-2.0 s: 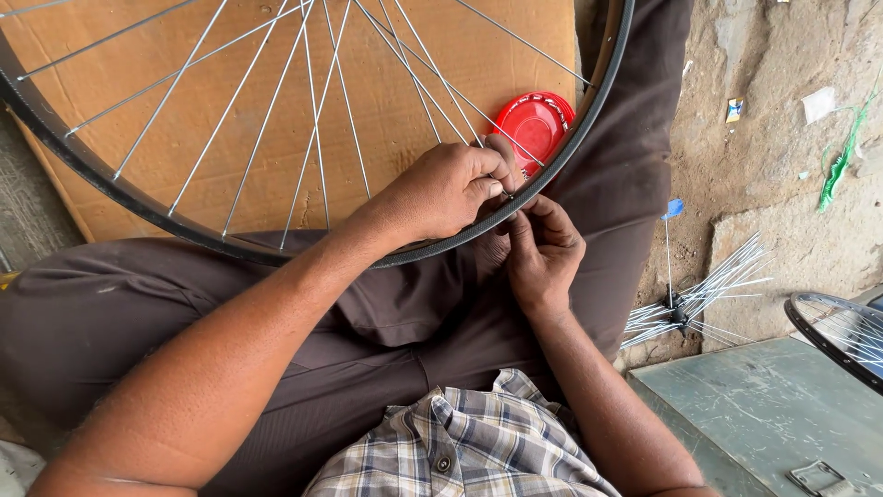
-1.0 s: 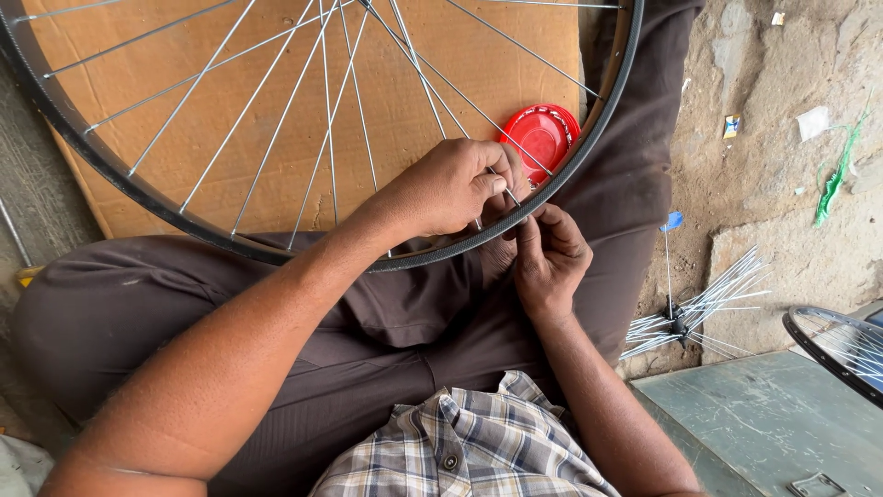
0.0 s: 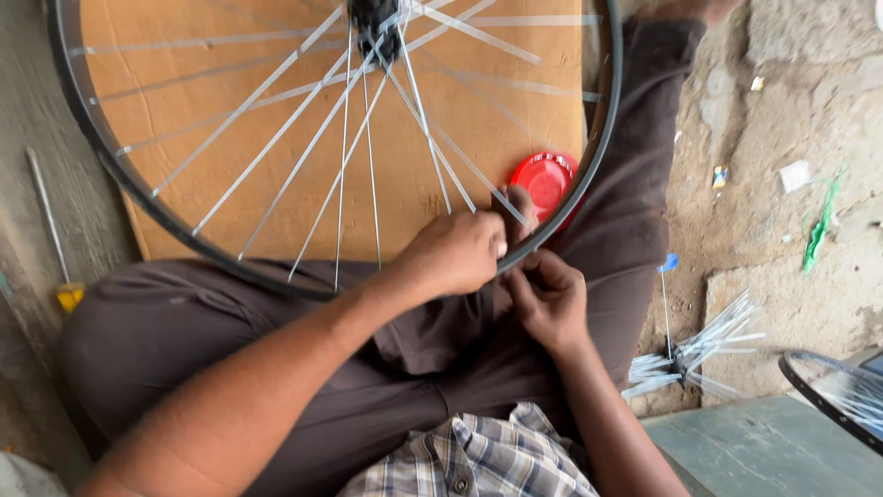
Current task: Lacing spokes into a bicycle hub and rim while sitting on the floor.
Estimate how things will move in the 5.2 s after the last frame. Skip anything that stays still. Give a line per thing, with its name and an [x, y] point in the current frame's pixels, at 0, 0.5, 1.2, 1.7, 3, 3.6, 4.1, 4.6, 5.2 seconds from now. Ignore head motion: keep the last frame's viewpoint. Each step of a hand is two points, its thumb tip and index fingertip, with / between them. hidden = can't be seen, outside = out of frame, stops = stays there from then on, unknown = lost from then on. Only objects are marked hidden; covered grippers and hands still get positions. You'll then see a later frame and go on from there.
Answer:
bicycle wheel with black rim, hub and spokes: [352, 90] [341, 61] [340, 69] [350, 95] [358, 74] [355, 76] [359, 70] [359, 74] [351, 71]
left hand: [506, 242]/[501, 244] [508, 242]/[485, 246] [486, 294]/[483, 262] [464, 285]/[466, 284] [78, 42]/[106, 50] outside [33, 37]/[50, 53] [31, 77]/[66, 71] [60, 114]/[84, 90]
right hand: [519, 261]/[519, 259] [433, 96]/[440, 84] [396, 41]/[395, 49] [416, 48]/[413, 59] [538, 210]/[522, 234] [535, 207]/[518, 233] [534, 200]/[517, 226] stops

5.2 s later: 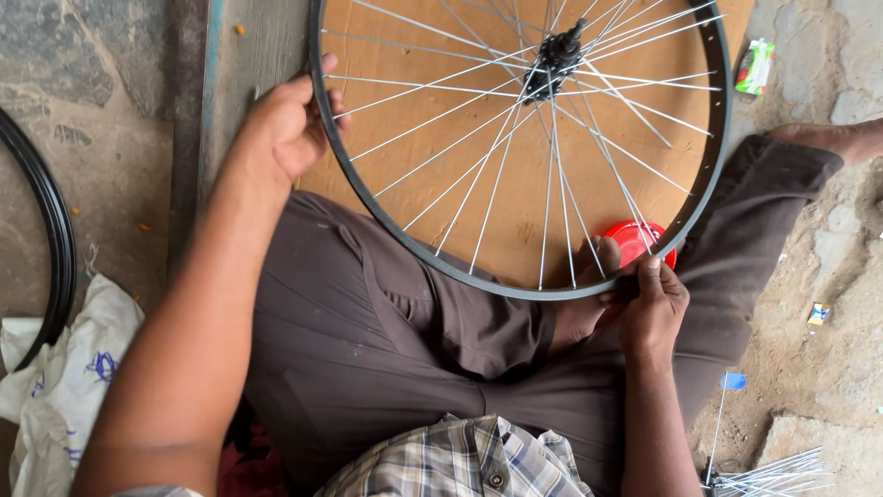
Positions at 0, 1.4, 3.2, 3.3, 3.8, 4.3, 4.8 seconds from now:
bicycle wheel with black rim, hub and spokes: [531, 94] [576, 125] [540, 113] [543, 109] [547, 112] [550, 116] [549, 120]
left hand: [321, 67]/[339, 56] [435, 195]/[469, 158] unknown
right hand: [656, 256]/[627, 272] [772, 224]/[723, 244] [660, 250]/[635, 265] [658, 251]/[634, 266] [660, 254]/[635, 269] [662, 255]/[638, 269] [669, 255]/[647, 268]

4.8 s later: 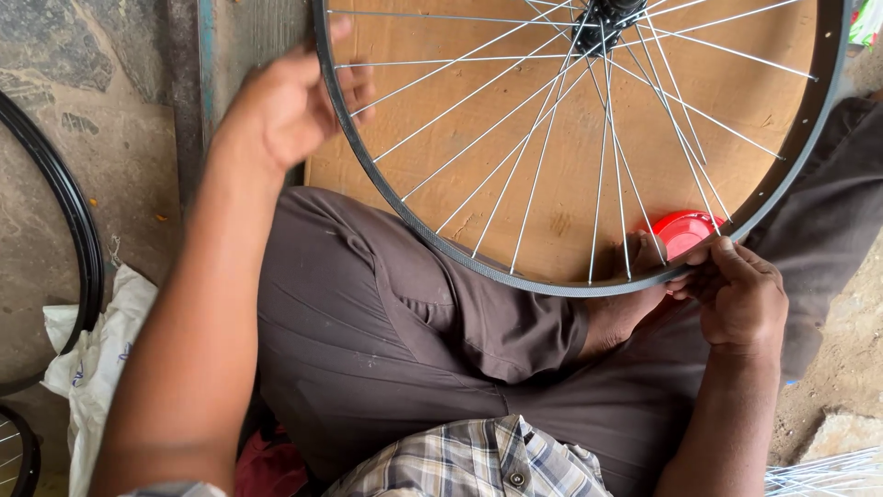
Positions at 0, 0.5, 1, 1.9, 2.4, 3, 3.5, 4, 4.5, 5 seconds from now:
bicycle wheel with black rim, hub and spokes: [586, 86] [580, 84] [579, 97] [552, 152] [535, 147] [548, 147] [544, 147] [551, 138] [555, 105] [596, 41]
left hand: [320, 35]/[347, 27] [336, 89]/[351, 61] [404, 198]/[426, 176] [553, 257]/[538, 261] [625, 225]/[629, 223] [638, 237]/[636, 223] [630, 235]/[632, 219] [636, 241]/[640, 224] [634, 268]/[638, 260] [653, 269]/[633, 263]
right hand: [728, 241]/[699, 256] [734, 241]/[701, 256] [736, 235]/[708, 250] [731, 282]/[737, 278] [689, 242]/[706, 238] [674, 299]/[672, 285] [637, 294]/[643, 287] [636, 285]/[650, 283] [640, 288]/[647, 281] [631, 290]/[636, 282]

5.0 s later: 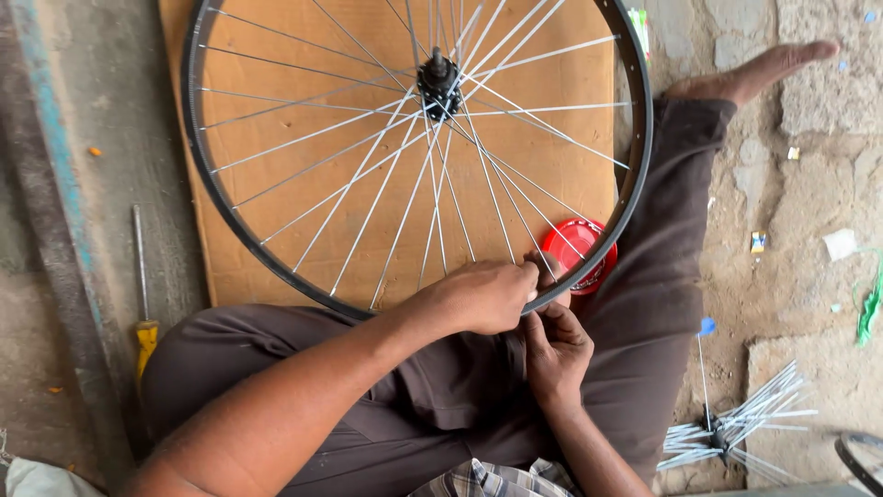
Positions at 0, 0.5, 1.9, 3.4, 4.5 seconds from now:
bicycle wheel with black rim, hub and spokes: [425, 110] [414, 97] [460, 116] [464, 138] [470, 128]
left hand: [536, 293]/[520, 291] [521, 294]/[509, 293] [492, 268]/[475, 261] [494, 171]/[508, 166] [512, 190]/[509, 192]
right hand: [529, 313]/[530, 304] [525, 311]/[524, 307] [518, 271]/[534, 245] [610, 121]/[597, 122] [532, 119]/[526, 100]

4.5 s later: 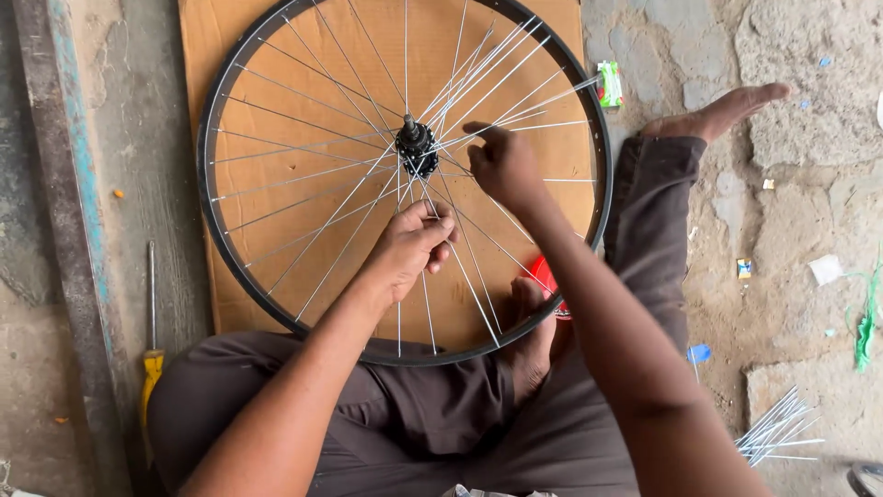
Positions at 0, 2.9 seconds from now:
bicycle wheel with black rim, hub and spokes: [410, 163] [392, 145]
left hand: [451, 219]/[449, 222] [513, 300]/[519, 295]
right hand: [473, 151]/[467, 134] [244, 46]/[255, 41]

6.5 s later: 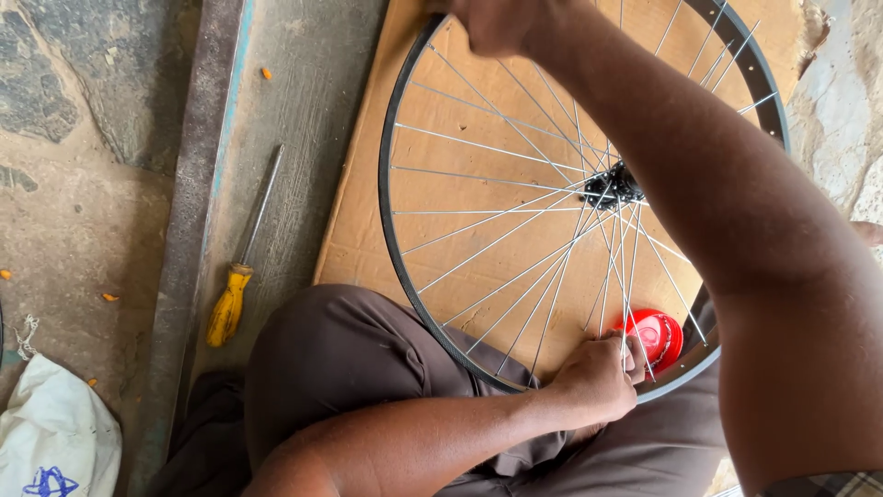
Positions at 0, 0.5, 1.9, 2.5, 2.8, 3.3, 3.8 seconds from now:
bicycle wheel with black rim, hub and spokes: [586, 191] [584, 191] [582, 185] [585, 184] [584, 180] [606, 187] [544, 182]
left hand: [625, 379]/[628, 374] [619, 375]/[623, 369] [616, 374]/[618, 369] [615, 371]/[617, 369] [613, 377]/[614, 368] [621, 384]/[623, 375] [604, 346]/[601, 338]
right hand: [465, 23]/[421, 17] [436, 66]/[404, 59] [386, 58]/[416, 92] [404, 98]/[405, 106] [427, 96]/[426, 92] [425, 208]/[409, 208] [728, 351]/[726, 340]

